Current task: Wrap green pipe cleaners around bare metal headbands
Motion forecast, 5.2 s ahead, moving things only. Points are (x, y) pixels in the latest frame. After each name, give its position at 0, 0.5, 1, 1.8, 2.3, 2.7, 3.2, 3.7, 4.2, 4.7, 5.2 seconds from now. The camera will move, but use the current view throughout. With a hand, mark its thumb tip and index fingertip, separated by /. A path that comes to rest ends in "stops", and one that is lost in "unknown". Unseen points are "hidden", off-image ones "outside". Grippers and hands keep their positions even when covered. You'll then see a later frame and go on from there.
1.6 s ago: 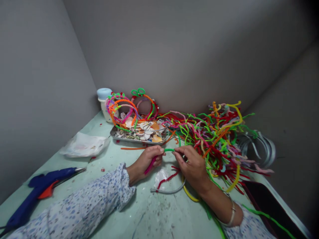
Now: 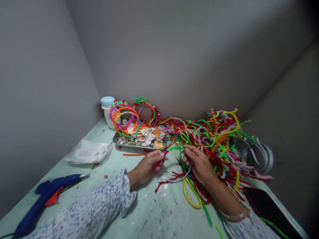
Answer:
metal headband partly wrapped in pink and green: (179, 148) (176, 158) (180, 149) (189, 143) (191, 152) (184, 160) (187, 153) (184, 146) (179, 144) (176, 151) (172, 152)
left hand: (165, 155)/(163, 159) (171, 159)/(167, 165) (173, 160)/(174, 145) (193, 203)/(209, 189) (191, 206)/(203, 211) (177, 157)/(176, 167) (180, 171)/(177, 172) (174, 162)/(172, 163) (164, 146)/(169, 151) (166, 154)/(166, 156) (164, 154)/(163, 158)
right hand: (185, 149)/(183, 147) (179, 157)/(177, 157) (184, 149)/(182, 150) (193, 145)/(193, 148) (192, 149)/(190, 149) (186, 157)/(184, 158) (190, 150)/(188, 151) (191, 147)/(188, 145) (189, 149)/(186, 145) (184, 155)/(181, 152) (185, 147)/(184, 149)

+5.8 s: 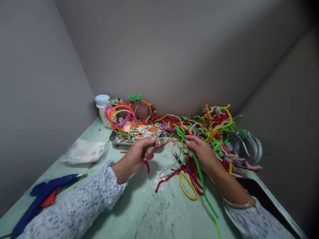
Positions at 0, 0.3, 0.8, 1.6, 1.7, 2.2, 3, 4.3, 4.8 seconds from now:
metal headband partly wrapped in pink and green: (165, 138) (165, 140) (165, 140) (170, 148) (169, 147) (167, 147) (167, 150) (170, 158) (170, 158)
long green pipe cleaner: (200, 174) (202, 155) (216, 148) (192, 142) (188, 144) (185, 141) (205, 135) (205, 150) (202, 151)
left hand: (156, 140)/(156, 144) (156, 141)/(157, 145) (155, 142)/(156, 145) (163, 147)/(165, 154) (163, 147)/(165, 154) (166, 150)/(163, 152) (163, 148)/(166, 155) (167, 162)/(167, 158) (167, 161)/(167, 159)
right hand: (186, 142)/(184, 138) (196, 137)/(193, 130) (224, 124)/(223, 124) (200, 135)/(203, 136) (194, 138)/(198, 138) (183, 143)/(179, 141) (196, 135)/(192, 138) (173, 153)/(171, 152) (172, 154)/(171, 153)

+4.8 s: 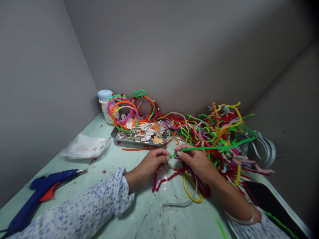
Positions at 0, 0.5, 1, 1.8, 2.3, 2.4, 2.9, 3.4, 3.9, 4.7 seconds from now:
metal headband partly wrapped in pink and green: (173, 157) (174, 157) (175, 158) (178, 160) (178, 160) (178, 160) (178, 161) (178, 161) (178, 161) (182, 165)
long green pipe cleaner: (214, 149) (227, 146) (235, 147) (204, 135) (202, 134) (203, 134) (204, 134) (205, 134) (206, 133) (201, 135)
left hand: (170, 159)/(170, 158) (172, 160)/(171, 159) (174, 161)/(173, 160) (175, 162)/(175, 162) (176, 163)/(176, 163) (176, 163)/(176, 163) (175, 164)/(176, 162) (177, 164)/(176, 163) (177, 164)/(176, 164) (176, 167)/(177, 166)

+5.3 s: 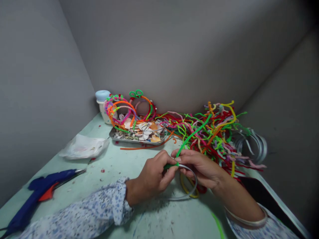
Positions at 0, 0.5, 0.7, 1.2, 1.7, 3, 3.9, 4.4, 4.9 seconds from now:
metal headband partly wrapped in pink and green: (179, 165) (180, 167) (180, 167) (179, 162) (174, 152) (173, 152) (166, 143) (162, 139) (162, 139)
long green pipe cleaner: (193, 133) (192, 135) (192, 135) (192, 134) (188, 129) (176, 160) (196, 148) (193, 153) (168, 156)
left hand: (175, 168)/(177, 166) (174, 171)/(178, 165) (174, 170)/(179, 164) (172, 165)/(177, 161) (168, 155)/(170, 152) (173, 152)/(172, 154) (165, 145)/(161, 148) (164, 143)/(160, 145) (162, 143)/(160, 144)
right hand: (176, 160)/(173, 156) (175, 161)/(173, 157) (175, 161)/(175, 159) (176, 155)/(174, 156) (178, 152)/(178, 156) (177, 152)/(177, 154) (176, 155)/(172, 151) (171, 158)/(169, 165) (170, 161)/(168, 168)

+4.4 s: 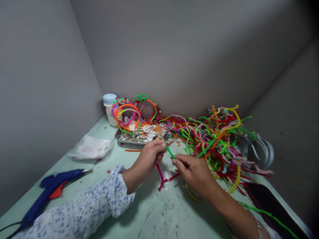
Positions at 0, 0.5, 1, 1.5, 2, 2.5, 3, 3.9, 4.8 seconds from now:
metal headband partly wrapped in pink and green: (167, 142) (167, 141) (168, 142) (175, 150) (176, 151) (167, 140) (164, 139) (163, 141) (173, 154)
long green pipe cleaner: (197, 157) (172, 158) (172, 159) (180, 167) (180, 170) (172, 158) (173, 160) (175, 181) (181, 196)
left hand: (168, 146)/(165, 147) (166, 146)/(165, 147) (168, 145)/(167, 147) (171, 153)/(172, 152) (171, 153)/(172, 154) (166, 143)/(166, 145) (167, 143)/(165, 143) (164, 139)/(160, 144) (172, 152)/(168, 156)
right hand: (175, 160)/(174, 168) (174, 163)/(173, 171) (175, 164)/(177, 175) (182, 156)/(178, 149) (182, 154)/(179, 150) (174, 163)/(171, 165) (174, 165)/(173, 167) (178, 174)/(165, 169) (178, 162)/(171, 159)

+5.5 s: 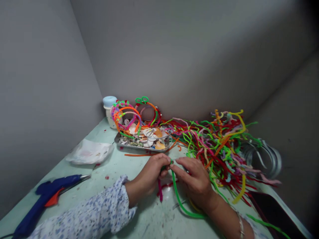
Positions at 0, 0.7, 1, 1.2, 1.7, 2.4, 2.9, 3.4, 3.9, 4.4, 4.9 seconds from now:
metal headband partly wrapped in pink and green: (173, 162) (173, 163) (173, 162) (173, 163) (174, 163) (176, 164) (178, 164) (177, 166) (178, 167) (180, 169) (185, 177)
long green pipe cleaner: (182, 208) (187, 207) (190, 203) (192, 200) (198, 196) (226, 184) (226, 148) (229, 157) (225, 157) (212, 149) (207, 147)
left hand: (172, 161)/(171, 163) (171, 163)/(169, 165) (171, 163)/(169, 164) (171, 164)/(170, 165) (173, 164)/(171, 165) (177, 165)/(174, 167) (178, 164)/(175, 169) (175, 164)/(178, 175) (175, 167)/(179, 176) (178, 169)/(181, 178) (186, 174)/(184, 184)
right hand: (180, 172)/(171, 168) (181, 171)/(172, 167) (181, 170)/(172, 165) (181, 168)/(173, 165) (180, 167)/(174, 163) (179, 164)/(178, 167) (180, 163)/(180, 168) (180, 165)/(178, 170) (180, 165)/(178, 170) (181, 166)/(184, 174) (184, 172)/(191, 179)

